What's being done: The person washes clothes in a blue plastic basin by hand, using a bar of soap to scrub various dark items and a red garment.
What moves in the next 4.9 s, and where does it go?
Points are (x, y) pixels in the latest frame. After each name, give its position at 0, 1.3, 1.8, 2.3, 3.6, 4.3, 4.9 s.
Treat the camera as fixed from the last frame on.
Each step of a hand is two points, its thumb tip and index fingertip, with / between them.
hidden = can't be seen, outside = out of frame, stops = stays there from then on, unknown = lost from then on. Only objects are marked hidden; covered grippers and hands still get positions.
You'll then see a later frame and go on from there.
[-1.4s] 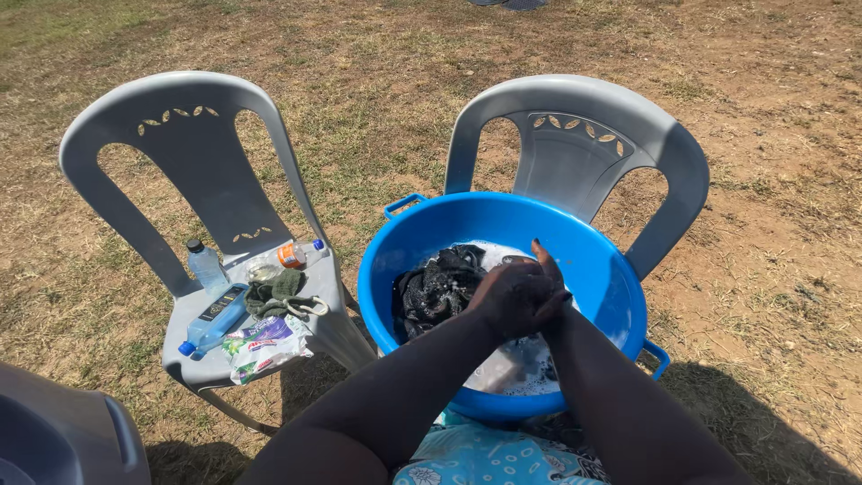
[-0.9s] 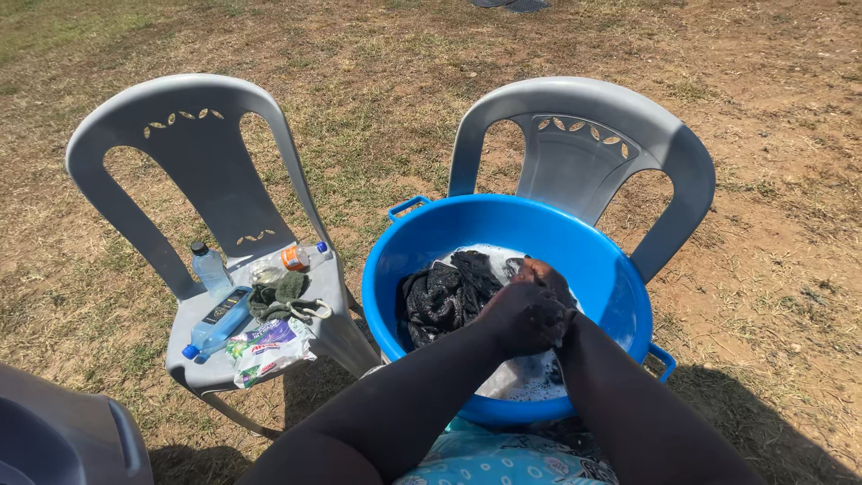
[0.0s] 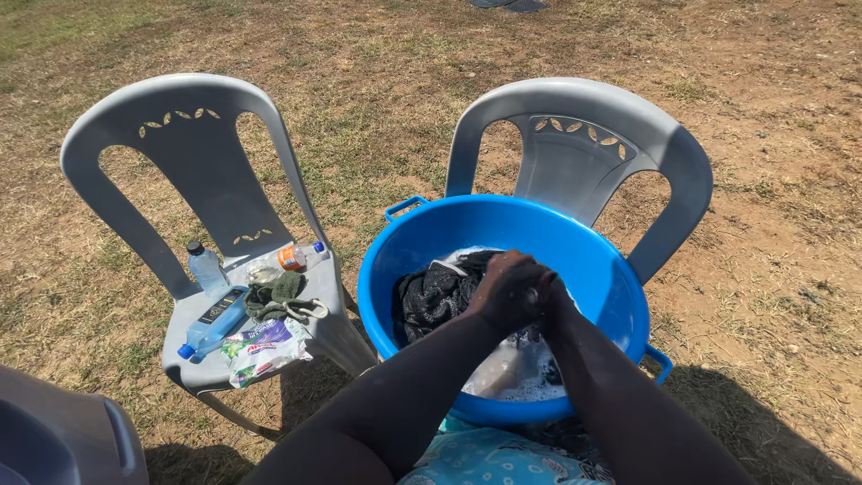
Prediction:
black garment with white stripes: (451, 294) (468, 326) (443, 305) (459, 310) (472, 327) (478, 344) (474, 354)
left hand: (549, 292)/(539, 285) (487, 275)/(483, 254) (501, 314)/(512, 276) (500, 356)/(510, 347) (455, 295)/(453, 289) (490, 288)/(480, 294) (485, 328)/(476, 321)
right hand: (512, 273)/(504, 266) (485, 301)/(489, 293) (514, 292)/(520, 288) (540, 332)/(543, 311) (493, 348)/(496, 335) (500, 333)/(492, 323) (501, 356)/(509, 341)

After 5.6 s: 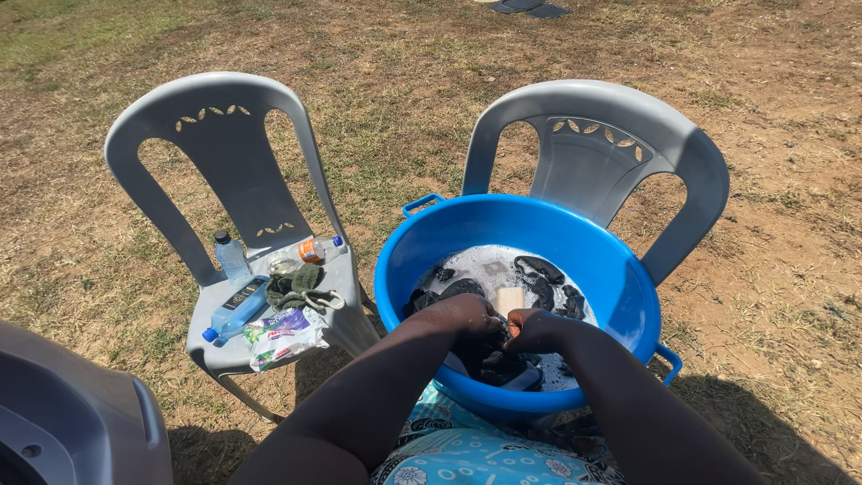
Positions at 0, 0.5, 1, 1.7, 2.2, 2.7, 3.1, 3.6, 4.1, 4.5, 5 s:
black garment with white stripes: (485, 348) (485, 349) (489, 349) (478, 344) (477, 342) (480, 339) (489, 354) (494, 306) (512, 335) (491, 319) (494, 311)
left hand: (497, 325)/(490, 320) (497, 326)/(491, 321) (498, 320)/(490, 313) (497, 287)/(494, 296) (481, 314)/(478, 315) (482, 281)/(479, 269) (513, 316)/(511, 302) (465, 262)/(464, 248) (478, 313)/(480, 300) (482, 269)/(481, 269) (478, 257)/(479, 260)
right hand: (512, 350)/(520, 337) (512, 351)/(520, 338) (511, 334)/(517, 322) (487, 325)/(486, 316) (486, 334)/(478, 317) (503, 318)/(501, 304) (495, 327)/(494, 305) (524, 268)/(537, 268) (525, 321)/(520, 294) (516, 295)/(525, 275) (512, 288)/(524, 262)

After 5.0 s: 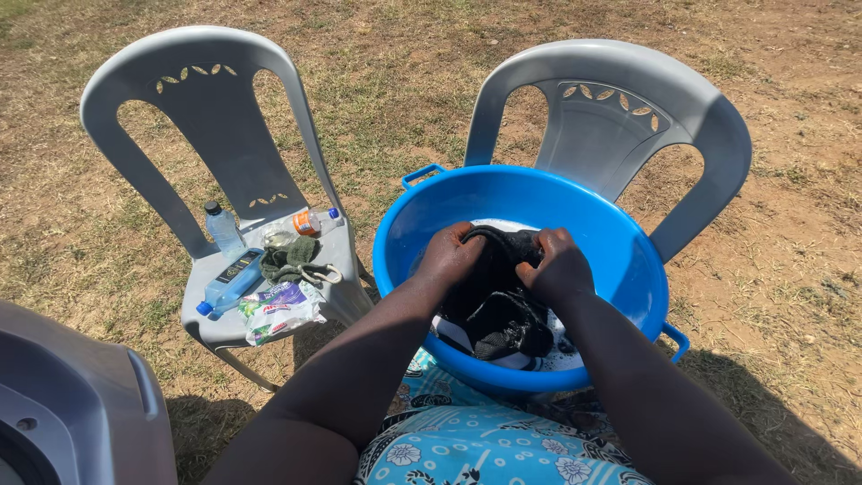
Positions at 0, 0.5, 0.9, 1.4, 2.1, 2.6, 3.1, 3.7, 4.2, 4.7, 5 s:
black garment with white stripes: (498, 296) (508, 282) (547, 292) (534, 300) (562, 301) (552, 306) (549, 303) (551, 307) (581, 276) (547, 304) (554, 311)
left hand: (483, 240)/(484, 243) (572, 340)/(565, 324) (536, 278)/(519, 243) (556, 307)/(553, 301) (546, 274)/(531, 244) (544, 318)/(550, 321) (534, 270)/(518, 239) (541, 319)/(558, 322) (561, 293)/(574, 280) (520, 259)/(516, 252) (540, 299)/(540, 291)
right hand: (518, 272)/(531, 246) (494, 276)/(504, 271) (513, 257)/(523, 253) (508, 262)/(516, 257) (531, 249)/(539, 245) (510, 271)/(515, 265) (537, 281)/(543, 274) (511, 275)/(514, 267) (534, 268)/(537, 261) (521, 274)/(523, 265) (525, 274)/(527, 265)

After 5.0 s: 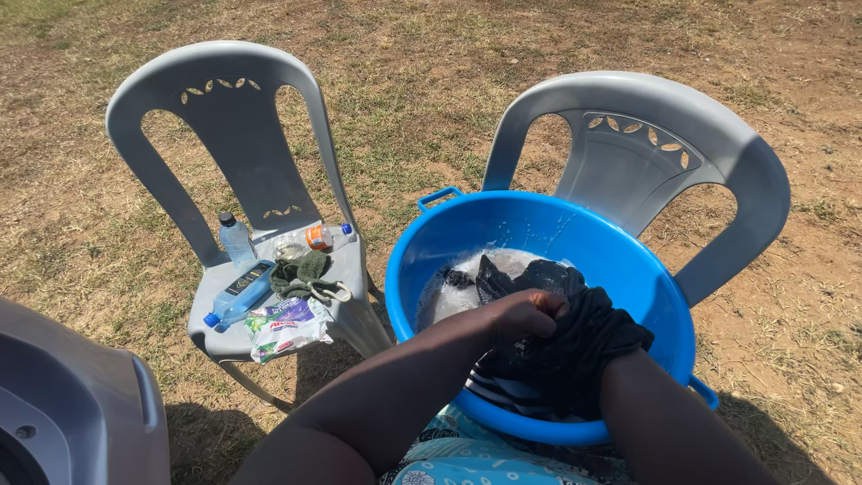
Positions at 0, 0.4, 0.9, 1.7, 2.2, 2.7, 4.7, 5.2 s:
black garment with white stripes: (563, 341) (576, 331) (560, 330) (561, 330) (569, 324) (583, 319) (530, 313) (538, 311)
left hand: (549, 329)/(550, 320) (556, 306)/(551, 282) (548, 300)/(561, 295) (532, 285)/(513, 259) (560, 306)/(548, 263) (589, 384)/(624, 317) (605, 346)/(631, 317) (534, 313)/(531, 302)

